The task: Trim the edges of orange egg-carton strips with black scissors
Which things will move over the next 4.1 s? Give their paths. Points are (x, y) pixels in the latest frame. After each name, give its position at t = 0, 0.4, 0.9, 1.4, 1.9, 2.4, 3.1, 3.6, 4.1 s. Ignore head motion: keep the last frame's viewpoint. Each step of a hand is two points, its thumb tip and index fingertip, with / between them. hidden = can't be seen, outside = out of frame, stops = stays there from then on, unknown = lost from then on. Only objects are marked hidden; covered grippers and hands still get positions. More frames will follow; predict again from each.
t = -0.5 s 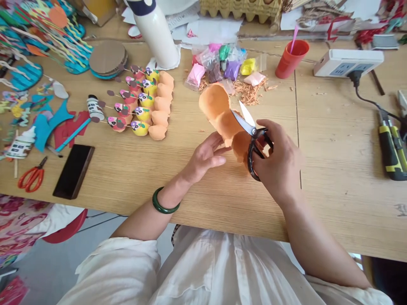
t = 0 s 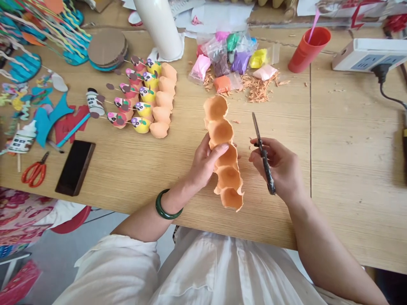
orange egg-carton strip: (226, 156) (223, 154) (218, 155) (218, 160) (220, 158) (219, 158) (223, 157) (221, 151) hidden
black scissors: (263, 152) (256, 161) (244, 171) (241, 172) (239, 169) (237, 166) (239, 166) (272, 145) (266, 134)
left hand: (228, 141)/(227, 139) (224, 140)/(218, 137) (226, 142)/(207, 135) (224, 143)/(206, 136) (224, 145)/(207, 138) (223, 146)/(206, 137) (227, 146)/(210, 137) (223, 136)/(232, 138) unknown
right hand: (249, 157)/(249, 145) (239, 167)/(245, 155) (231, 178)/(239, 163) (234, 173)/(240, 158) (233, 169)/(240, 160) (222, 168)/(239, 156) (224, 167)/(242, 172) (247, 149)/(253, 145) (252, 140)/(248, 120)

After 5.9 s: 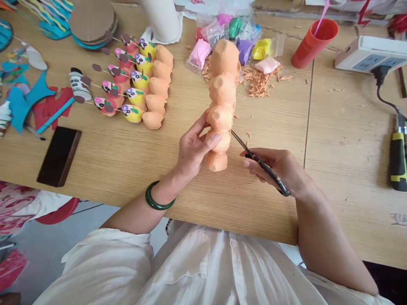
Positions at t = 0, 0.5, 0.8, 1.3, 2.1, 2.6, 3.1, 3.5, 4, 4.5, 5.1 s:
orange egg-carton strip: (221, 116) (221, 117) (219, 118) (216, 115) (223, 120) (225, 121) (227, 123) (230, 129) (231, 131) (227, 127) (226, 125)
black scissors: (256, 159) (255, 160) (255, 161) (253, 159) (251, 162) (252, 159) (255, 151) (251, 152) (251, 151) (259, 148) (250, 156)
left hand: (223, 134)/(220, 111) (223, 132)/(220, 111) (216, 130)/(221, 125) (215, 132)/(219, 120) (222, 135)/(225, 124) (225, 136)/(227, 125) (224, 137)/(227, 126) (233, 147)/(237, 128) (234, 150)/(238, 124) (232, 146)/(231, 121) (240, 156)/(228, 115)
right hand: (238, 165)/(244, 165) (238, 165)/(249, 171) (243, 156)/(241, 169) (245, 151)/(237, 163) (244, 153)/(246, 175) (246, 148)/(244, 171) (245, 153)/(246, 147) (253, 154)/(247, 140) (258, 153)/(250, 139) (243, 151)/(248, 141) (247, 158)/(245, 152)

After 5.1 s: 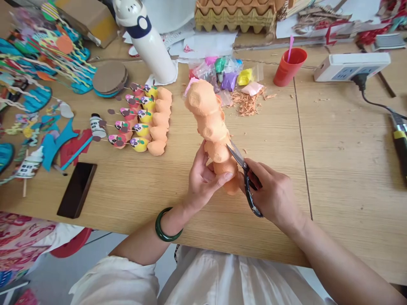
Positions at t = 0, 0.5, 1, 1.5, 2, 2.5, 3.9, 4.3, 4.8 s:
orange egg-carton strip: (218, 147) (216, 148) (217, 148) (219, 149) (218, 147) (214, 146) (208, 143) (212, 144) (241, 164)
black scissors: (246, 172) (244, 171) (244, 171) (245, 173) (261, 164) (255, 164) (251, 168) (257, 163) (272, 154)
left hand: (234, 175)/(218, 138) (236, 174)/(219, 140) (234, 172)/(217, 141) (236, 174)/(220, 142) (226, 166)/(221, 144) (215, 157)/(218, 146) (209, 150)/(211, 147) (213, 152)/(216, 148) (237, 183)/(241, 159)
right hand: (244, 175)/(242, 169) (243, 175)/(241, 169) (240, 174)/(240, 168) (248, 174)/(243, 168) (241, 165)/(245, 159) (248, 168)/(245, 160) (234, 177)/(234, 166) (239, 170)/(240, 159) (254, 153)/(255, 145)

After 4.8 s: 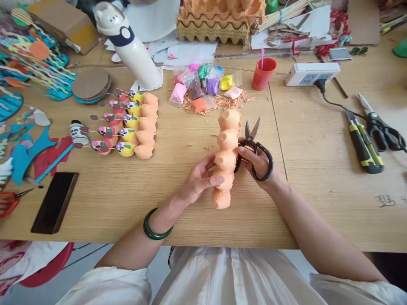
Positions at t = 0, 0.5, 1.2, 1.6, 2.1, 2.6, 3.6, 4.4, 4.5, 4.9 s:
orange egg-carton strip: (226, 159) (225, 173) (201, 166) (196, 162) (198, 164) (198, 164) hidden (203, 165) (205, 165) (210, 167)
black scissors: (252, 148) (244, 153) (239, 161) (232, 172) (231, 174) (231, 175) (238, 179) (228, 174) stops
left hand: (223, 177)/(226, 155) (212, 158)/(222, 154) (198, 151)/(198, 149) (193, 148)/(193, 144) (198, 151)/(196, 148) (199, 147)/(197, 149) unknown
right hand: (236, 148)/(238, 142) (228, 160)/(229, 148) (224, 162)/(228, 162) (218, 180)/(223, 182) (216, 177)/(224, 185) (216, 178)/(236, 188) (232, 169)/(229, 192) (218, 170)/(231, 187) stops

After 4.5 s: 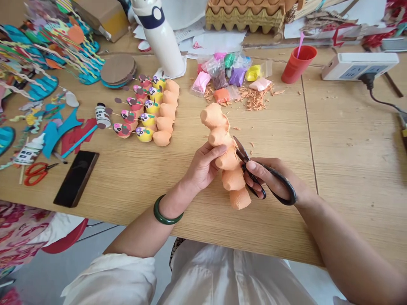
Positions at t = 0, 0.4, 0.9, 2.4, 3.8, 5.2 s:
black scissors: (255, 169) (256, 171) (259, 171) (256, 167) (262, 162) (273, 186)
left hand: (228, 143)/(230, 143) (229, 145)/(234, 147) (229, 145)/(233, 144) (231, 148)/(234, 149) (221, 142)/(222, 141) (228, 163)/(219, 162)
right hand: (245, 163)/(256, 185) (244, 163)/(257, 185) (251, 153)/(260, 185) (243, 170)/(253, 178) (243, 169)/(246, 164) (254, 194)/(269, 202)

